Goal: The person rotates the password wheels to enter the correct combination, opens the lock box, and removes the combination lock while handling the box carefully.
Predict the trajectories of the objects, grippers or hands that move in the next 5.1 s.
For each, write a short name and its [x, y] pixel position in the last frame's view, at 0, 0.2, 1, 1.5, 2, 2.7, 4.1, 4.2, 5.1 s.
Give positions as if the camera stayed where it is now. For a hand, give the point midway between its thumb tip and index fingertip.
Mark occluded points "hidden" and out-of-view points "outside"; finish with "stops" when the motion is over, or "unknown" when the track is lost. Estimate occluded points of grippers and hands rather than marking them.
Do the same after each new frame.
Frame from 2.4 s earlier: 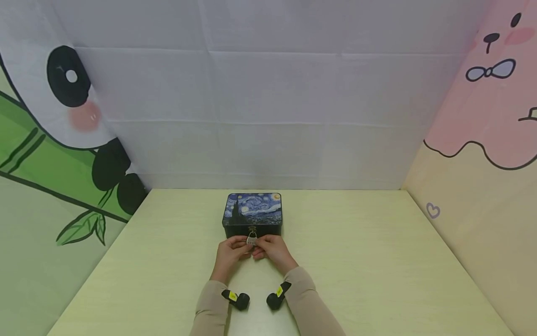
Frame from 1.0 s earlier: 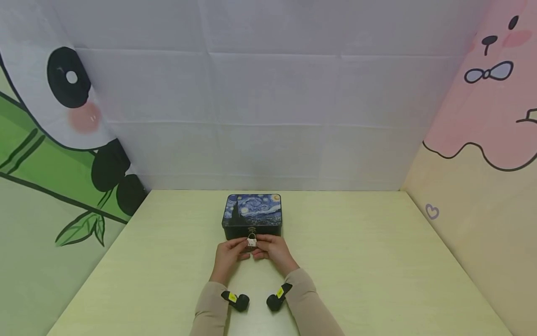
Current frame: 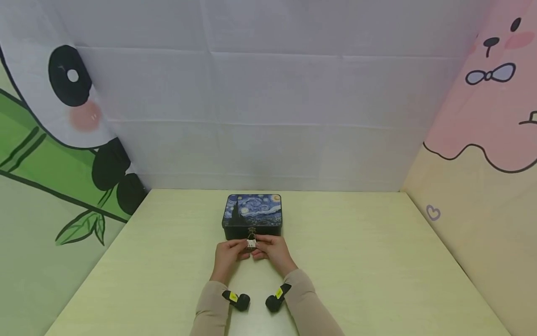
small silver combination padlock: [252, 243] [251, 242] [251, 243] [251, 243] [251, 243] [252, 244] [265, 249] [267, 251] [289, 261]
left hand: [240, 240] [240, 241] [240, 240] [240, 239] [240, 238] [241, 238] [254, 246] [256, 247] [277, 258]
right hand: [248, 238] [248, 239] [247, 241] [247, 242] [248, 242] [248, 242] [262, 248] [264, 249] [284, 256]

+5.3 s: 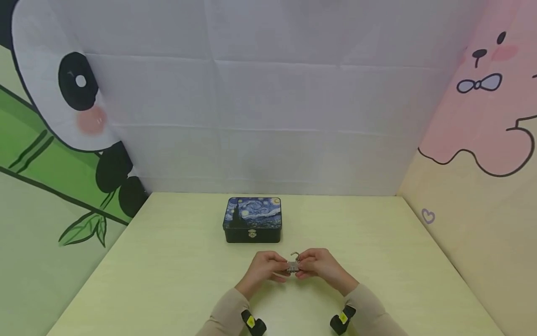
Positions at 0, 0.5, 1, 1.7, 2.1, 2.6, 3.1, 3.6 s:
small silver combination padlock: [293, 266] [307, 275] [317, 285] [332, 310] [334, 323] stops
left hand: [282, 263] [293, 272] [304, 282] [319, 307] [321, 321] [321, 326] stops
right hand: [289, 261] [302, 270] [312, 280] [327, 304] [329, 317] [330, 322] stops

